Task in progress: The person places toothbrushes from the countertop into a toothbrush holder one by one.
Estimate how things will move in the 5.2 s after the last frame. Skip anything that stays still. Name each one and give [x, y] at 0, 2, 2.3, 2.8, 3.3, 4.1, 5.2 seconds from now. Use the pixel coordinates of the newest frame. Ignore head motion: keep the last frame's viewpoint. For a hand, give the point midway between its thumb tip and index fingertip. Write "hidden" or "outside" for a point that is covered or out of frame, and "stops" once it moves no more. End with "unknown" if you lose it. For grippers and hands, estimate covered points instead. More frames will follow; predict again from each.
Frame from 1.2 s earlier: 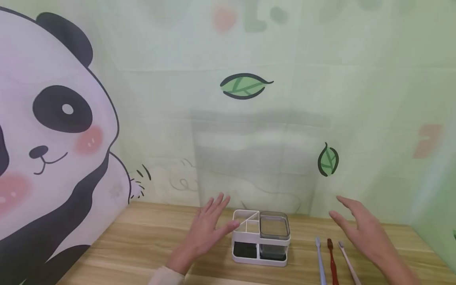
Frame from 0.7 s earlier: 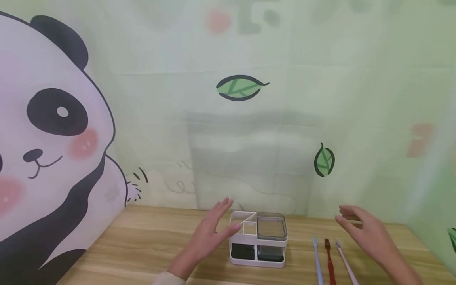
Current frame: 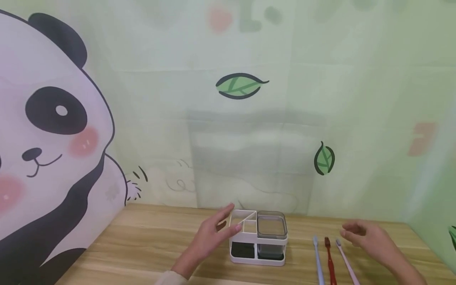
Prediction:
pink toothbrush: [348, 265] [352, 260] [353, 256] [352, 248] [337, 226] [302, 206] [264, 193]
right hand: [329, 221] [332, 238] [331, 232] [331, 218] [322, 202] [295, 186] [260, 176]

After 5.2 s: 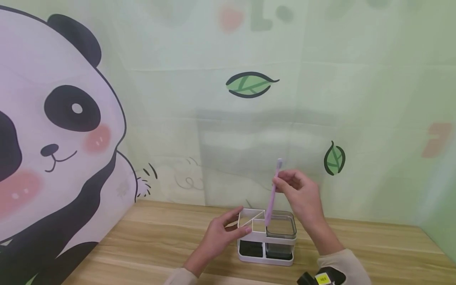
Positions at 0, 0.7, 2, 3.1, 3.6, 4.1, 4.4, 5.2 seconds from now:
pink toothbrush: [274, 192] [262, 203] [259, 216] [256, 223] stops
right hand: [269, 175] [258, 184] [253, 197] [250, 203] [249, 204] [249, 204] [250, 203] [275, 204]

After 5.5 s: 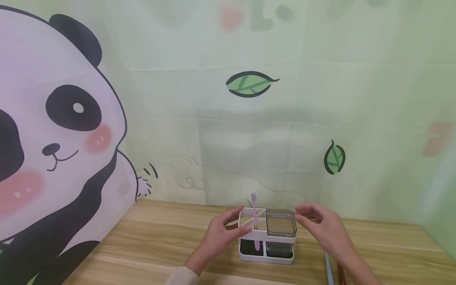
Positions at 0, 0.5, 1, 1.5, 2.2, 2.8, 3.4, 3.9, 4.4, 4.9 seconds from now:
red toothbrush: [341, 270] [341, 270] [341, 270] [341, 270] [340, 263] [340, 264] [341, 264] [344, 265] [346, 258] [345, 249]
right hand: [287, 207] [302, 211] [315, 216] [321, 225] [328, 241] [326, 246] [326, 247] [328, 248] [327, 237] [327, 225]

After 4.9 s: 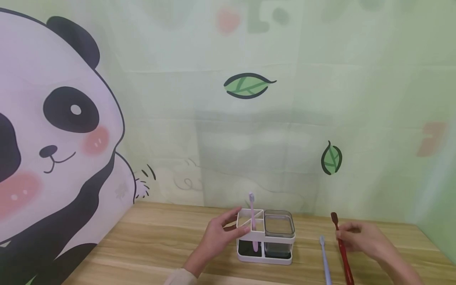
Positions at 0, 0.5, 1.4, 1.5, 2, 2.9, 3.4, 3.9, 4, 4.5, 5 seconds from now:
red toothbrush: [343, 249] [341, 242] [318, 214] [315, 212] [293, 206] [275, 198] [267, 206] [262, 213] [262, 214] [262, 217] [261, 220]
right hand: [325, 225] [324, 214] [308, 193] [306, 192] [287, 185] [273, 182] [265, 186] [259, 193] [259, 194] [257, 198] [256, 201]

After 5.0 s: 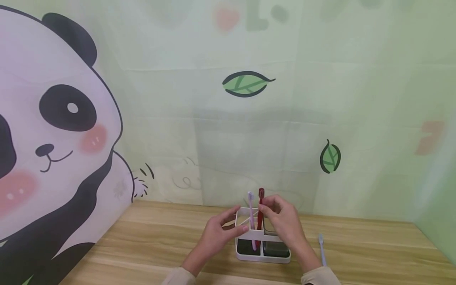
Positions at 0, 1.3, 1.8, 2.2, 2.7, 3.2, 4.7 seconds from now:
right hand: [255, 200] [255, 201] [270, 199] [283, 200] [295, 204] [303, 211] [312, 241]

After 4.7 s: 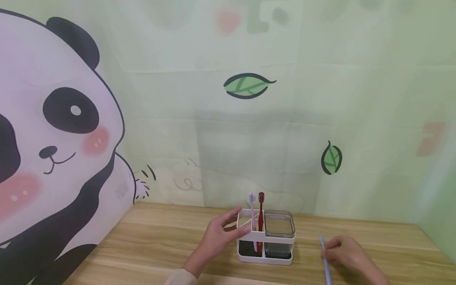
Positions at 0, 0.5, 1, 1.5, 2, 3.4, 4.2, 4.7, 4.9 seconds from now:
light blue toothbrush: [326, 264] [331, 265] [334, 259] [336, 252] [334, 244] [303, 207] [277, 200] [267, 212] [265, 214]

